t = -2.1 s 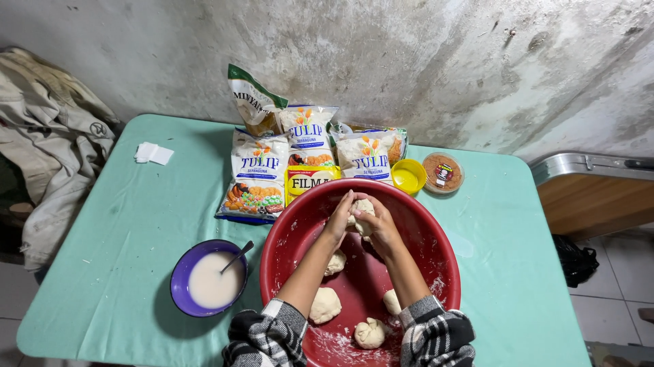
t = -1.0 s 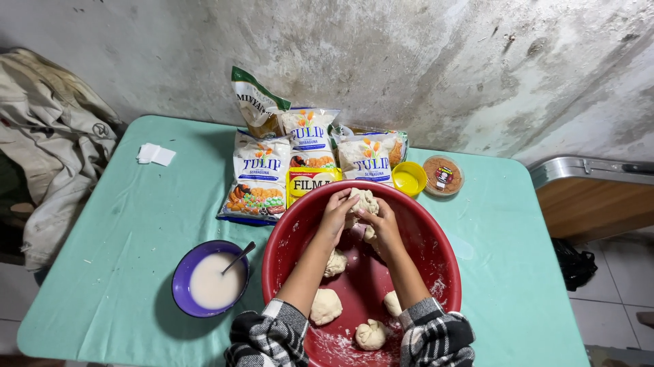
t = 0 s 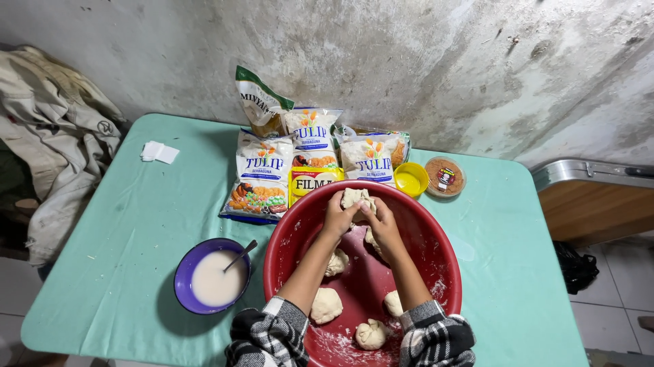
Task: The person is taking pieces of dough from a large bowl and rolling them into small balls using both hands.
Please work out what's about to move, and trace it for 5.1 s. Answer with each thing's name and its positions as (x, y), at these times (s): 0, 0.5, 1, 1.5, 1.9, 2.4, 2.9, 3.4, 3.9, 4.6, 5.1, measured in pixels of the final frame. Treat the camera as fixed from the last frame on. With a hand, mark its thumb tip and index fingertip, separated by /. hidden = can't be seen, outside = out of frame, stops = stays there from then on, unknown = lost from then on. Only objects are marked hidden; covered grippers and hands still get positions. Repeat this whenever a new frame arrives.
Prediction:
lump of pale dough: (357, 202) (358, 204) (352, 203) (356, 203) (356, 203) (356, 204) (360, 216) (366, 219) stops
left hand: (364, 204)/(356, 194) (359, 192)/(358, 193) (362, 197)/(353, 192) (359, 196)/(353, 192) (372, 207)/(360, 193) (372, 202)/(360, 192) (364, 202)/(361, 204) (363, 199)/(365, 203) stops
right hand: (362, 203)/(359, 199) (360, 205)/(361, 198) (363, 204)/(356, 198) (362, 204)/(363, 200) (368, 200)/(362, 195) (372, 198)/(364, 204) (370, 200)/(362, 211) (377, 200)/(372, 209) (371, 202)/(371, 209) (361, 203)/(358, 201) (366, 203)/(366, 212)

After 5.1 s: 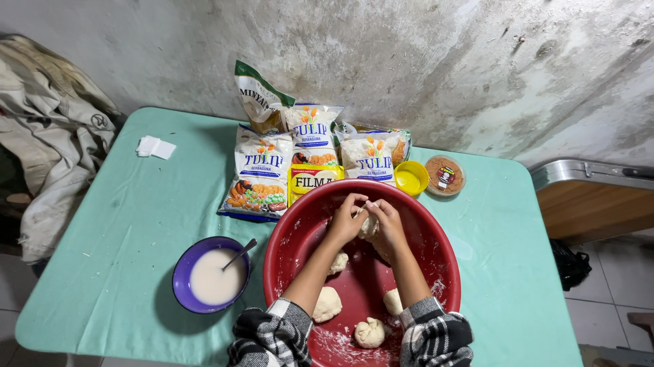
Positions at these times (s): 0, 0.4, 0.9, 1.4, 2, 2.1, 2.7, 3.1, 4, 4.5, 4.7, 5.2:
lump of pale dough: (367, 223) (370, 212) (366, 217) (372, 216) (364, 215) (364, 212) (363, 217) (361, 214) (339, 218) (358, 222) (372, 220) (363, 205)
left hand: (368, 212)/(369, 200) (378, 215)/(366, 206) (361, 208)/(363, 207) (375, 218)/(372, 205) (365, 205)/(364, 201) (363, 200)/(361, 198) (361, 203)/(359, 202) (356, 192)/(358, 190) (337, 216)/(338, 204) (358, 219)/(358, 207) (371, 217)/(371, 206) (360, 195)/(359, 189)
right hand: (367, 203)/(367, 211) (381, 198)/(376, 205) (365, 206)/(362, 206) (381, 198)/(379, 206) (368, 203)/(365, 204) (368, 203)/(367, 202) (366, 204)/(364, 206) (370, 204)/(370, 205) (342, 212)/(341, 210) (367, 213)/(364, 213) (381, 208)/(382, 202) (353, 226)/(361, 188)

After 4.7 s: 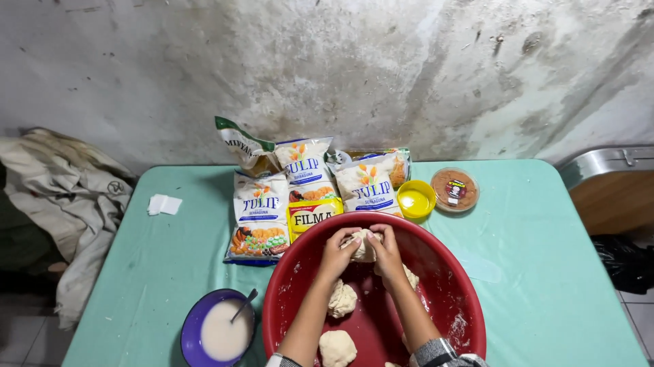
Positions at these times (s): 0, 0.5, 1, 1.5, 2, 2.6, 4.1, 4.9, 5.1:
lump of pale dough: (362, 245) (352, 230) (358, 226) (349, 231) (352, 232) (342, 243) (344, 246) (363, 257) (359, 279)
left hand: (360, 241)/(361, 229) (349, 219)/(349, 213) (352, 214)/(349, 210) (348, 216)/(342, 208) (354, 230)/(352, 218) (336, 212)/(346, 226) (338, 210)/(349, 231) (375, 233)/(375, 232) (383, 242)/(377, 236)
right hand: (370, 232)/(371, 226) (341, 252)/(348, 213) (349, 231)/(364, 206) (359, 219)/(358, 212) (371, 217)/(368, 219) (341, 243)/(344, 234) (355, 226)/(346, 225) (366, 218)/(352, 225) (356, 225)/(347, 231)

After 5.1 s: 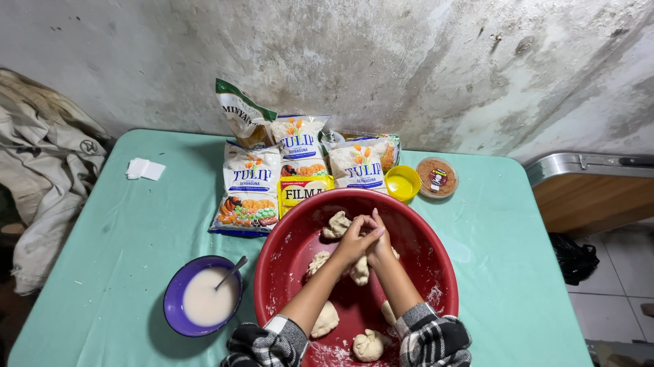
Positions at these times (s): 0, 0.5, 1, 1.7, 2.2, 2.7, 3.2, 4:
lump of pale dough: (360, 268) (351, 277) (353, 255) (356, 222) (367, 207) (359, 212) (364, 218) (372, 225)
left hand: (383, 230)/(377, 225) (348, 205)/(355, 215) (345, 200)/(360, 202) (341, 199)/(359, 196) (358, 210)/(355, 201) (353, 216)/(351, 204) (351, 221)/(356, 212) (366, 213)/(374, 227)
right hand: (355, 214)/(346, 220) (357, 267)/(349, 254) (354, 255)/(359, 248) (357, 218)/(361, 221) (367, 210)/(369, 197) (364, 212)/(361, 199) (355, 218)/(363, 201) (390, 200)/(376, 198)

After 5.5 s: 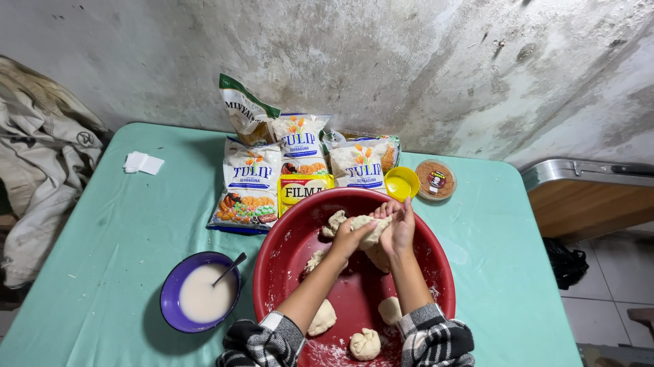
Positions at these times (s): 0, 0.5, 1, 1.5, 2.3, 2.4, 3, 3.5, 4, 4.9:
lump of pale dough: (370, 227) (356, 216) (353, 218) (353, 223) (356, 236) (354, 235) (351, 237) (350, 237) (355, 233) (356, 231)
left hand: (379, 221)/(369, 220) (357, 214)/(352, 212) (366, 211)/(360, 216) (358, 205)/(361, 209) (340, 200)/(362, 215) (326, 201)/(355, 203) (333, 207)/(337, 207) (330, 204)/(334, 206) (329, 203)/(342, 208) (335, 201)/(348, 204)
right hand: (412, 197)/(391, 213) (362, 207)/(364, 224) (362, 211)/(364, 229) (363, 207)/(361, 205) (379, 200)/(349, 207) (378, 202)/(347, 203) (361, 211)/(347, 217) (360, 211)/(340, 223) (363, 209)/(352, 209) (364, 208)/(358, 211)

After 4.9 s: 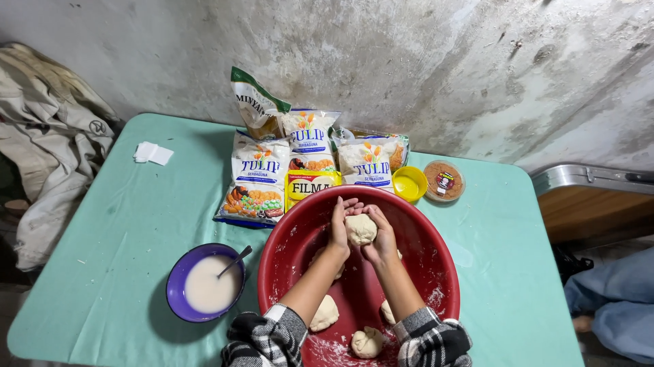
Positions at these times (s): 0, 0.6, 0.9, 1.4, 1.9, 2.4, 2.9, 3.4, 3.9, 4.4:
lump of pale dough: (361, 228) (361, 230) (358, 225) (354, 219) (355, 220) (352, 217) stops
right hand: (370, 206)/(364, 209) (371, 208)/(383, 199) (371, 202)/(378, 195) (349, 217)/(360, 205) (356, 210)/(361, 206) (340, 225)/(356, 201) (338, 230)/(356, 201) (336, 229)/(373, 187) (339, 226)/(368, 193) (340, 228)/(367, 193)

